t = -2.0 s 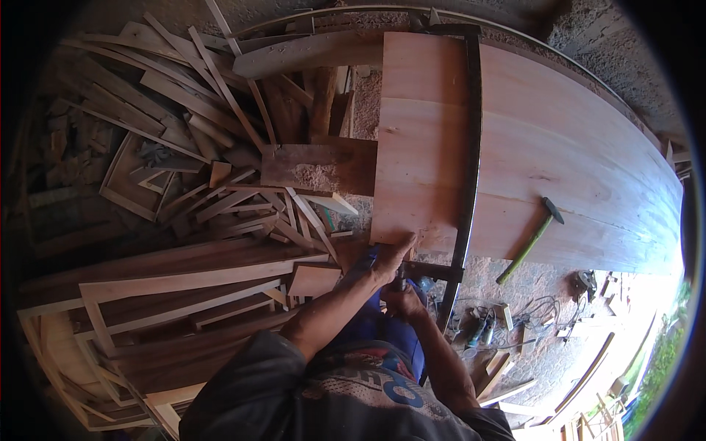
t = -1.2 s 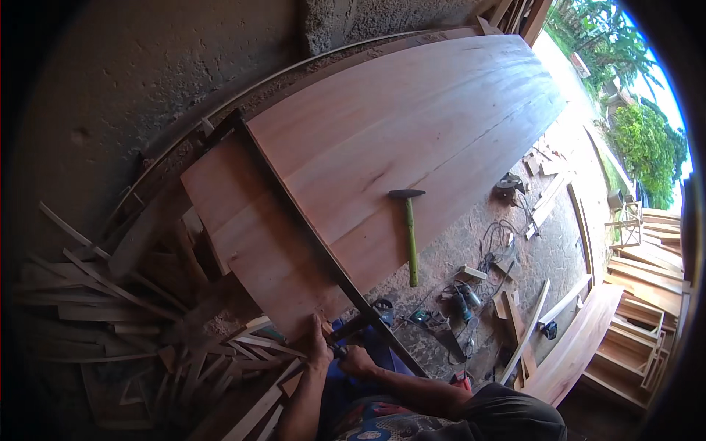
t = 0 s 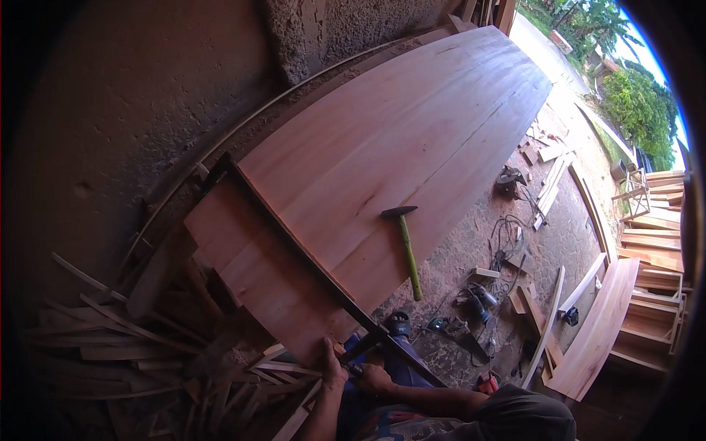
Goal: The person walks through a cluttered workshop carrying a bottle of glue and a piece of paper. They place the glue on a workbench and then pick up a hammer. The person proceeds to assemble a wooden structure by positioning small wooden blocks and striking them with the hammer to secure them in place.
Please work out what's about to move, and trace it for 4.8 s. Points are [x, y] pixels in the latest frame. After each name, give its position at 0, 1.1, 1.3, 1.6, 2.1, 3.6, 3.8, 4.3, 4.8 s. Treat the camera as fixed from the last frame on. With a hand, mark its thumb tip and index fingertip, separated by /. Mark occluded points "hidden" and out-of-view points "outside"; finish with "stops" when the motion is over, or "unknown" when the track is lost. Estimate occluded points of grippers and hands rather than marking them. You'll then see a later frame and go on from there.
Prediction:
long black metal bar clamp: [317, 272] [331, 281] [331, 282] [332, 291] [347, 318] [276, 287] stops
left hand: [323, 338]/[331, 341] [335, 336]/[334, 331] [331, 334]/[332, 331] [344, 342]/[343, 345] [354, 362]/[354, 367] [314, 359]/[299, 348] [290, 363]/[271, 357] [223, 347]/[207, 351] [224, 346]/[208, 350]
right hand: [355, 380]/[361, 377] [367, 386]/[369, 383] [362, 381]/[363, 379] [369, 380]/[366, 356] [394, 358]/[387, 347] [356, 267]/[355, 264] [312, 279]/[309, 271] [230, 323]/[223, 314] [228, 321]/[219, 307]

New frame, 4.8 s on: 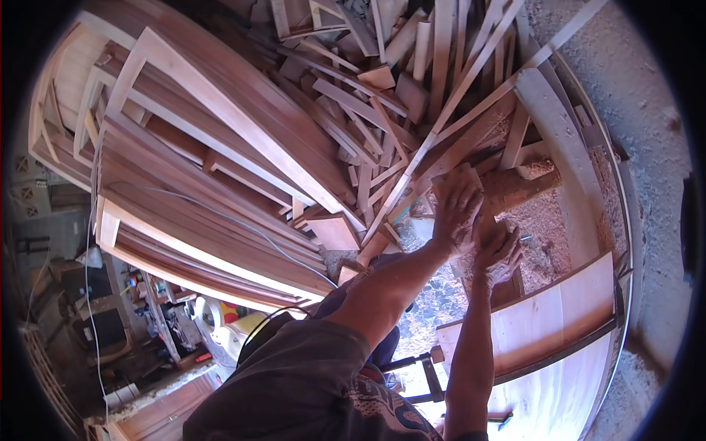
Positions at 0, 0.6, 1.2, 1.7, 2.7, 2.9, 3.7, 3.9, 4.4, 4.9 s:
left hand: [480, 219]/[481, 194] [482, 219]/[481, 196] [485, 225]/[483, 197] [482, 234]/[487, 205] [365, 279]/[366, 267] stops
right hand: [503, 235]/[519, 227] [505, 234]/[521, 227] [510, 216]/[522, 214] [508, 203]/[504, 210] [516, 204]/[511, 216] [520, 203]/[512, 216] [517, 203]/[511, 218] [518, 204]/[515, 220] [521, 203]/[518, 217] [514, 198]/[513, 216]

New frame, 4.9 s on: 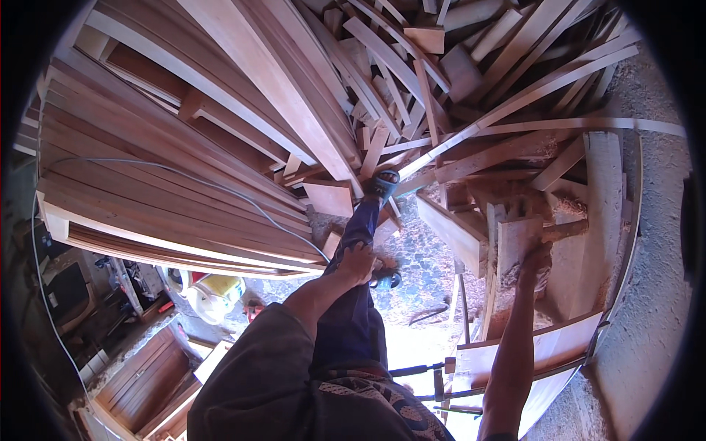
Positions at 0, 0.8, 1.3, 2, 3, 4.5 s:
left hand: [373, 268]/[371, 259] [370, 270]/[374, 263] [373, 259]/[373, 249] [382, 241]/[381, 234] [447, 180]/[443, 180] [585, 103]/[581, 103]
right hand: [550, 239]/[538, 247] [529, 233]/[545, 235] [539, 241]/[528, 248] [530, 240]/[518, 249] [522, 251]/[516, 255] [529, 252]/[526, 250]

